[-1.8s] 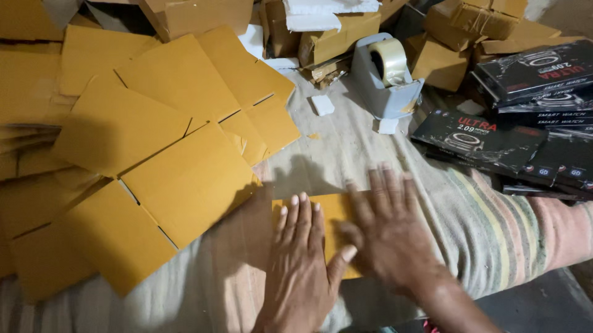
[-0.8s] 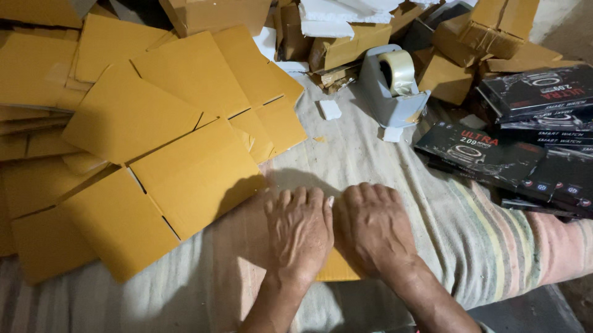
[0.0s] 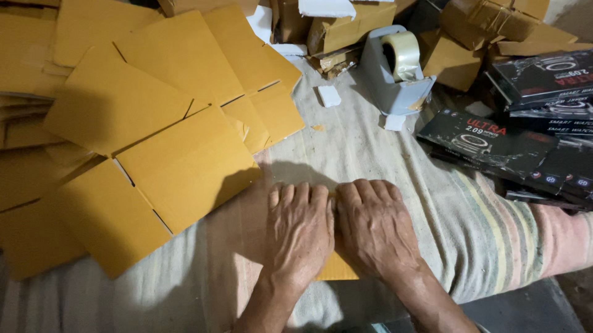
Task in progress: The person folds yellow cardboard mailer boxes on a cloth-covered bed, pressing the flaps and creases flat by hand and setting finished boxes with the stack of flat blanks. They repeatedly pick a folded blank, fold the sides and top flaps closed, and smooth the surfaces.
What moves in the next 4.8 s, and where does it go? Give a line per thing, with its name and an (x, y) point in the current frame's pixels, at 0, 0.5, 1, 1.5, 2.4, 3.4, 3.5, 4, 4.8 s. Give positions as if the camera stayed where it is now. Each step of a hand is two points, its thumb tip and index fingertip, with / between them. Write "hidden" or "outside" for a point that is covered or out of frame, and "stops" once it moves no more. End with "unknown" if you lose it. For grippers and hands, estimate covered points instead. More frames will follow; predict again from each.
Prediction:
small yellow cardboard box: (341, 236) (326, 247) (309, 243) (298, 250) (290, 250) (292, 252) stops
left hand: (331, 203)/(321, 204) (310, 219)/(310, 200) (293, 217)/(292, 204) (284, 217)/(280, 213) (278, 218)/(273, 217) (279, 214)/(270, 217) (275, 214)/(265, 216) (277, 221)/(271, 216) (278, 287)/(264, 232)
right hand: (338, 206)/(345, 196) (320, 233)/(318, 201) (300, 220)/(300, 201) (289, 224)/(293, 207) (276, 231)/(282, 211) (295, 226)/(306, 219) (302, 218)/(314, 216) (295, 229)/(301, 217) (260, 308)/(265, 234)

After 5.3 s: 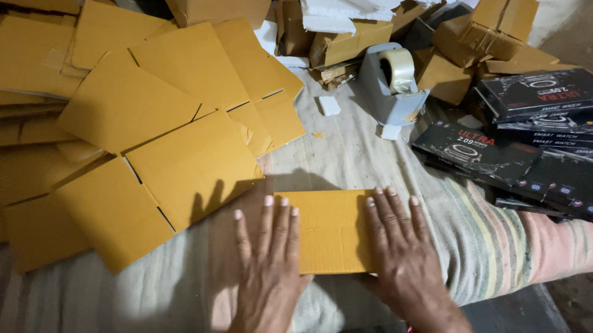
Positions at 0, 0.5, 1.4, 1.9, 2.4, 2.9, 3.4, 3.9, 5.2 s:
small yellow cardboard box: (335, 231) (337, 227) (341, 233) (341, 235) (346, 235) (354, 238) (355, 234) (347, 238) (337, 235)
left hand: (307, 274)/(294, 207) (307, 277)/(283, 207) (328, 278)/(320, 212) (306, 276)/(299, 222) (296, 270)/(301, 238) (339, 274)/(331, 231) (356, 224)/(344, 190) (330, 201)/(299, 196) (301, 273)/(297, 234)
right hand: (364, 263)/(372, 197) (359, 270)/(386, 195) (343, 270)/(352, 209) (371, 265)/(382, 211) (375, 269)/(375, 231) (363, 272)/(374, 225) (361, 231)/(359, 194) (382, 210)/(386, 186) (356, 258)/(351, 219)

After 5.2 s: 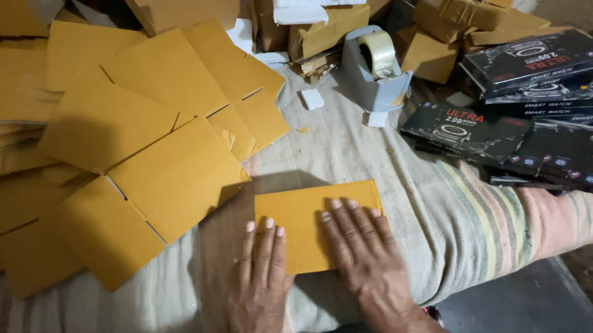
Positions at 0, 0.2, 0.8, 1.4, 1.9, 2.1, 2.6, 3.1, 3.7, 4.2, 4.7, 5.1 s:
small yellow cardboard box: (320, 228) (318, 226) (319, 223) (324, 224) (324, 224) (323, 225) (321, 229) (316, 227) (317, 230) (312, 231) (310, 234) (307, 239)
left hand: (290, 269)/(280, 232) (288, 274)/(271, 229) (297, 262)/(273, 218) (320, 267)/(281, 215) (300, 220)/(280, 182) (308, 208)/(293, 179) (296, 206)/(297, 199) (305, 201)/(298, 197) (299, 193)/(291, 197) (295, 188)/(281, 195) (294, 190)/(281, 199) (288, 196)/(277, 203)
right hand: (340, 249)/(328, 212) (366, 262)/(364, 202) (367, 253)/(363, 198) (339, 270)/(362, 204) (346, 219)/(357, 172) (317, 216)/(324, 173) (310, 219)/(308, 192) (308, 201)/(319, 196) (317, 190)/(330, 188) (321, 188)/(332, 188) (320, 191)/(331, 190) (312, 196)/(324, 194)

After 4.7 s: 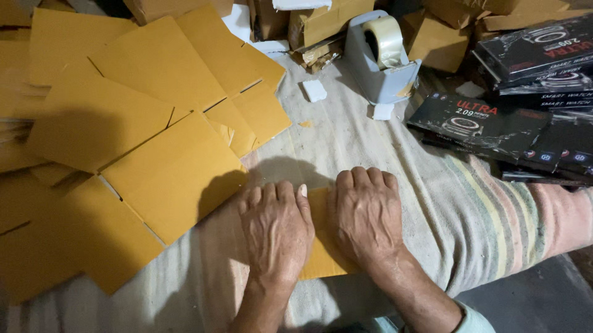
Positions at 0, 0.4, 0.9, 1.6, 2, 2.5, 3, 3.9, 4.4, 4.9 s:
left hand: (306, 189)/(293, 198) (299, 194)/(289, 201) (300, 197)/(288, 202) (301, 205)/(291, 203) (297, 198)/(285, 203) (291, 202)/(283, 200) (292, 198)/(281, 207) (288, 200)/(275, 202) (289, 203)/(274, 196) (295, 206)/(276, 192)
right hand: (331, 189)/(342, 189) (324, 195)/(335, 193) (322, 203)/(336, 195) (320, 215)/(328, 200) (329, 204)/(339, 195) (337, 204)/(343, 193) (332, 202)/(341, 193) (343, 202)/(347, 189) (335, 203)/(345, 174) (344, 207)/(353, 174)

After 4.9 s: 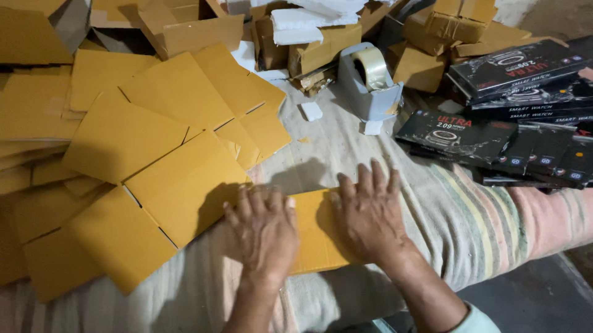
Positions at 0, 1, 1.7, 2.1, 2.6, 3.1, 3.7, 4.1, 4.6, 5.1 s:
left hand: (291, 201)/(275, 191) (301, 207)/(284, 182) (294, 230)/(282, 198) (308, 233)/(297, 199) (319, 246)/(305, 213) (313, 255)/(306, 217) (315, 256)/(301, 210) (312, 248)/(302, 206) (329, 252)/(292, 206) (317, 262)/(303, 207)
right hand: (333, 199)/(341, 173) (325, 206)/(334, 172) (339, 227)/(342, 188) (319, 231)/(322, 192) (317, 245)/(318, 202) (326, 250)/(321, 210) (336, 239)/(325, 203) (331, 245)/(323, 203) (329, 248)/(337, 198) (335, 244)/(327, 201)

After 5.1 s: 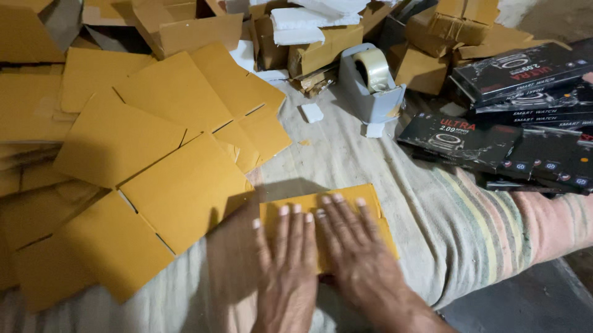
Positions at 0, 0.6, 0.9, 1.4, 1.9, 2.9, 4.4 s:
small yellow cardboard box: (323, 231) (325, 229) (322, 229) (323, 229) (321, 234) (326, 205) (310, 208)
left hand: (315, 273)/(301, 214) (315, 251)/(305, 209) (309, 272)/(270, 216) (310, 207)/(299, 196) (305, 200)/(296, 203) (295, 246)/(253, 198) (329, 224)/(307, 180)
right hand: (335, 256)/(327, 208) (330, 252)/(320, 209) (350, 267)/(360, 199) (338, 234)/(337, 197) (325, 202)/(336, 198) (384, 233)/(385, 162) (343, 242)/(339, 218)

